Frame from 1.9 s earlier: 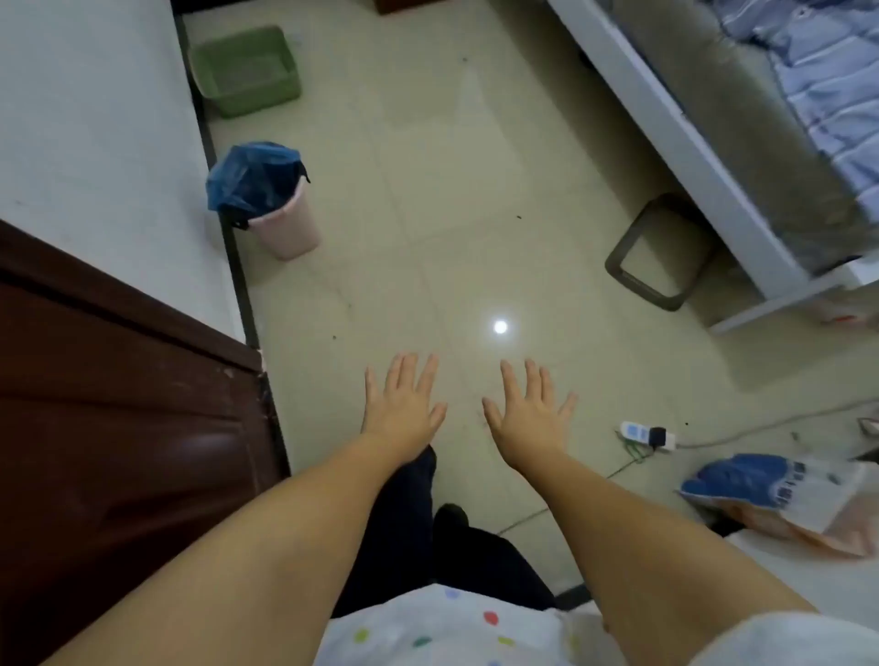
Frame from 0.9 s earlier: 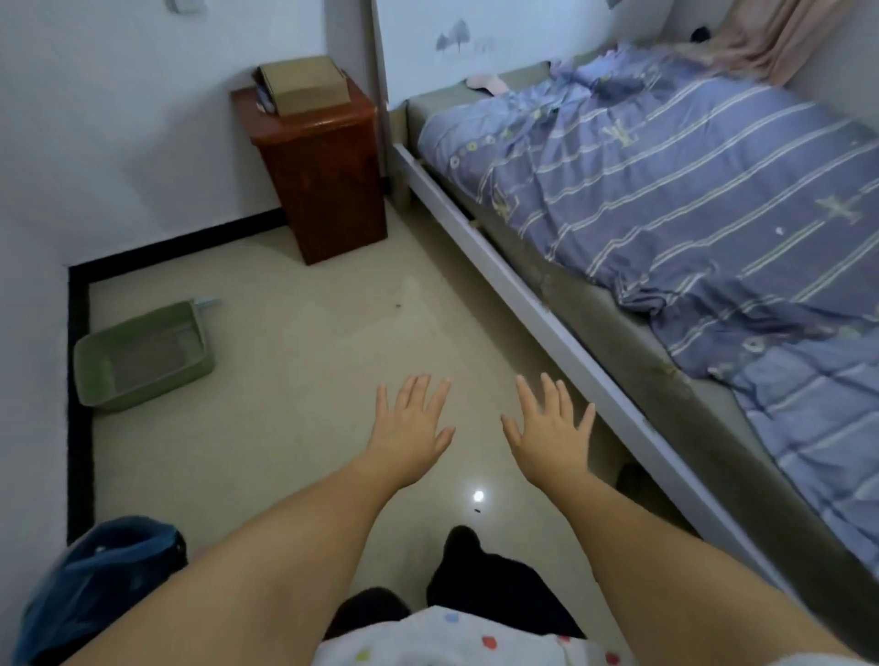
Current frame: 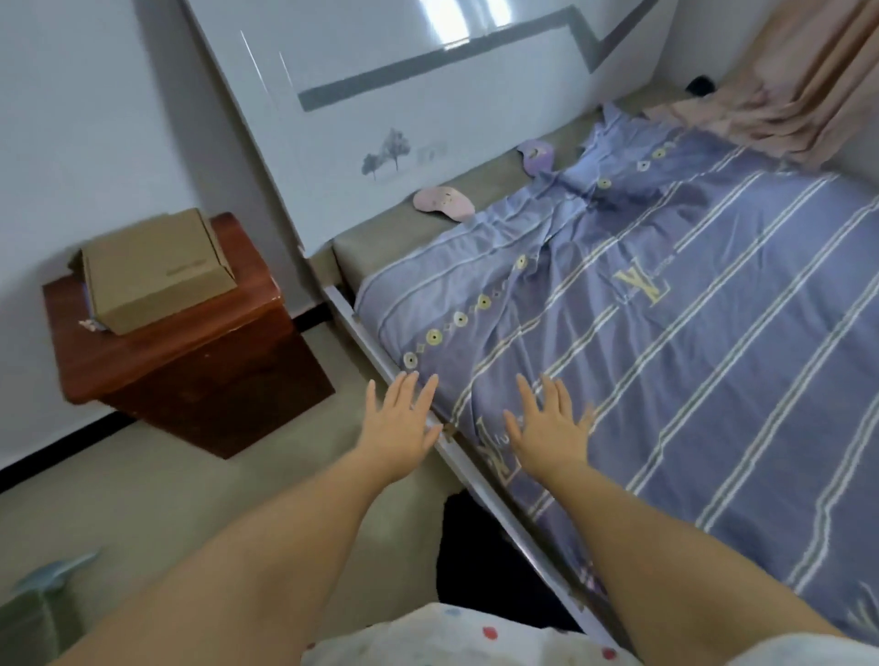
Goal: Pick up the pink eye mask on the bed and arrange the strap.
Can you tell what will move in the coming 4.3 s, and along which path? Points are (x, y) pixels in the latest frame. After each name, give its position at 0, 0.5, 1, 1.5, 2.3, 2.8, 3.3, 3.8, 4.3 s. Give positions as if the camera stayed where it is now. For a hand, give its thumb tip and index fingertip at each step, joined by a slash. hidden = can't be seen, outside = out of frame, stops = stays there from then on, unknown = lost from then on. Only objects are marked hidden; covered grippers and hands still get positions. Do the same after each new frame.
pink eye mask: (444, 202) (444, 202) (448, 200) (457, 196) (325, 94) (133, 48) (167, 12) (250, 77) (315, 222)
left hand: (438, 420)/(430, 371) (444, 258)/(438, 236) (443, 217)/(454, 207) (443, 206)/(460, 202) (308, 69)/(316, 85) (168, 159)/(186, 149) (108, 104)/(118, 117) (222, 101)/outside (299, 219)/(317, 123)
right hand: (508, 408)/(524, 372) (489, 261)/(499, 247) (472, 274)/(480, 261) (490, 225)/(477, 236) (332, 71)/(340, 58) (152, 37)/(143, 9) (230, 34)/outside (260, 85)/(257, 56) (236, 127)/(241, 135)

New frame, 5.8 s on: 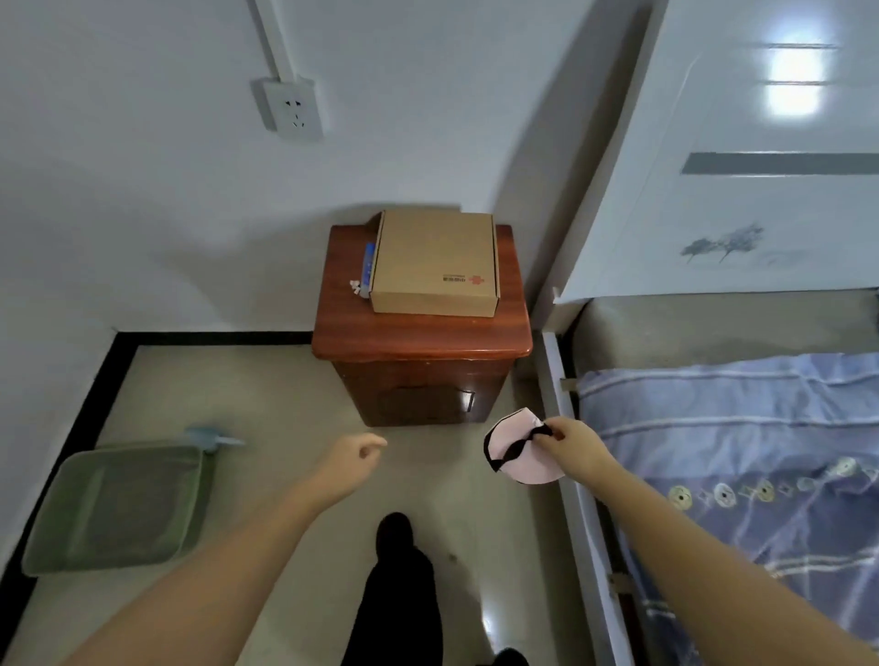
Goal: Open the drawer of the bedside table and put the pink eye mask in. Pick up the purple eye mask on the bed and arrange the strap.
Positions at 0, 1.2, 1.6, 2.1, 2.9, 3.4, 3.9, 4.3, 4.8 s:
pink eye mask: (523, 448) (480, 432) (483, 454) (385, 397) (386, 386) stops
wooden drawer with red-brown front: (423, 372) (428, 407) (431, 416) (443, 417) stops
left hand: (375, 452)/(385, 445) (336, 445)/(331, 423) (343, 452)/(338, 434) (369, 396)/(368, 396) (515, 312)/(507, 291) outside outside (878, 339)/(854, 325) (873, 302)/(864, 313)
right hand: (536, 435)/(535, 443) (492, 431)/(493, 429) (493, 454)/(494, 451) (399, 389)/(400, 394) (566, 319)/(584, 298) outside outside (862, 400)/(875, 396) (863, 401)/(878, 397)

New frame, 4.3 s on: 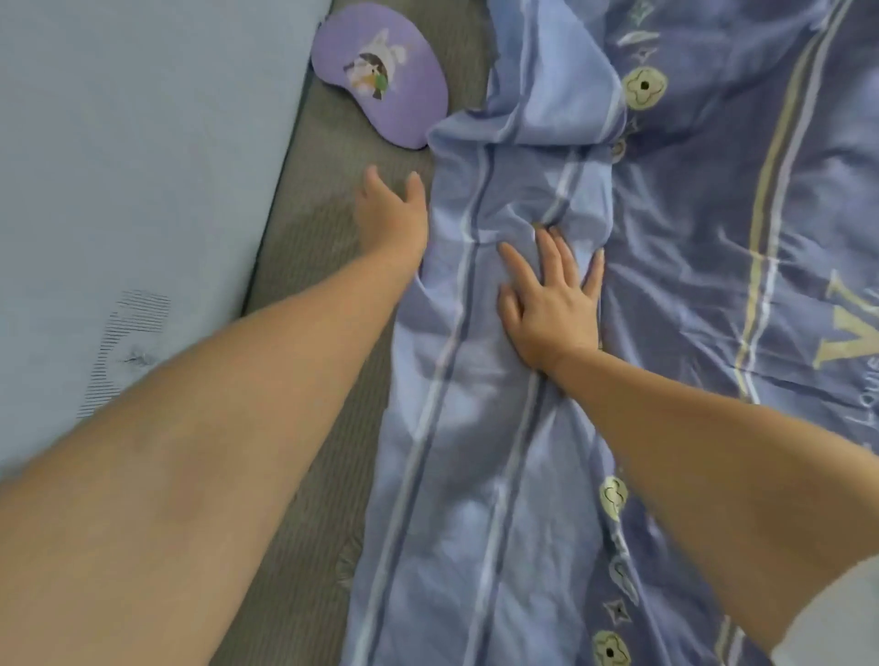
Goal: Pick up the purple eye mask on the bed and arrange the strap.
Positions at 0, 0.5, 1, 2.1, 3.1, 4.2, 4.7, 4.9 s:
purple eye mask: (380, 74) (363, 125) outside hidden hidden hidden hidden hidden
left hand: (409, 175)/(369, 172) (332, 131)/(351, 157) outside unknown
right hand: (505, 286)/(504, 246) (507, 285)/(508, 243) (750, 537)/(610, 602) unknown

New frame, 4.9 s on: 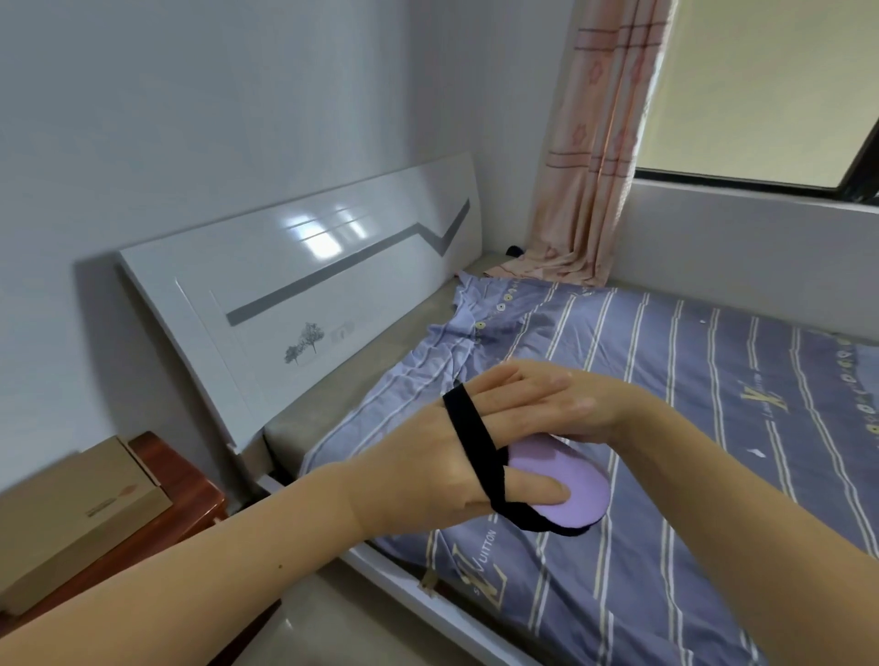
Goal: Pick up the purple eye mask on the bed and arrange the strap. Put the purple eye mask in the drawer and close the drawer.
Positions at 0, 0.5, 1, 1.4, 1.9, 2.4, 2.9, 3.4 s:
purple eye mask: (555, 483) (488, 396) (406, 431) (225, 595) (171, 611) (168, 611) (168, 611) hidden
wooden drawer with red-brown front: (247, 634) (247, 634) (247, 634) (247, 634) (247, 634) (247, 634) (144, 625) (124, 603)
right hand: (475, 417)/(472, 439) (504, 360)/(492, 378) (416, 402)/(420, 415) (244, 571)/(252, 573) (191, 585)/(190, 594) (200, 589)/(205, 601) (218, 592)/(209, 594) (185, 563)/(183, 556)

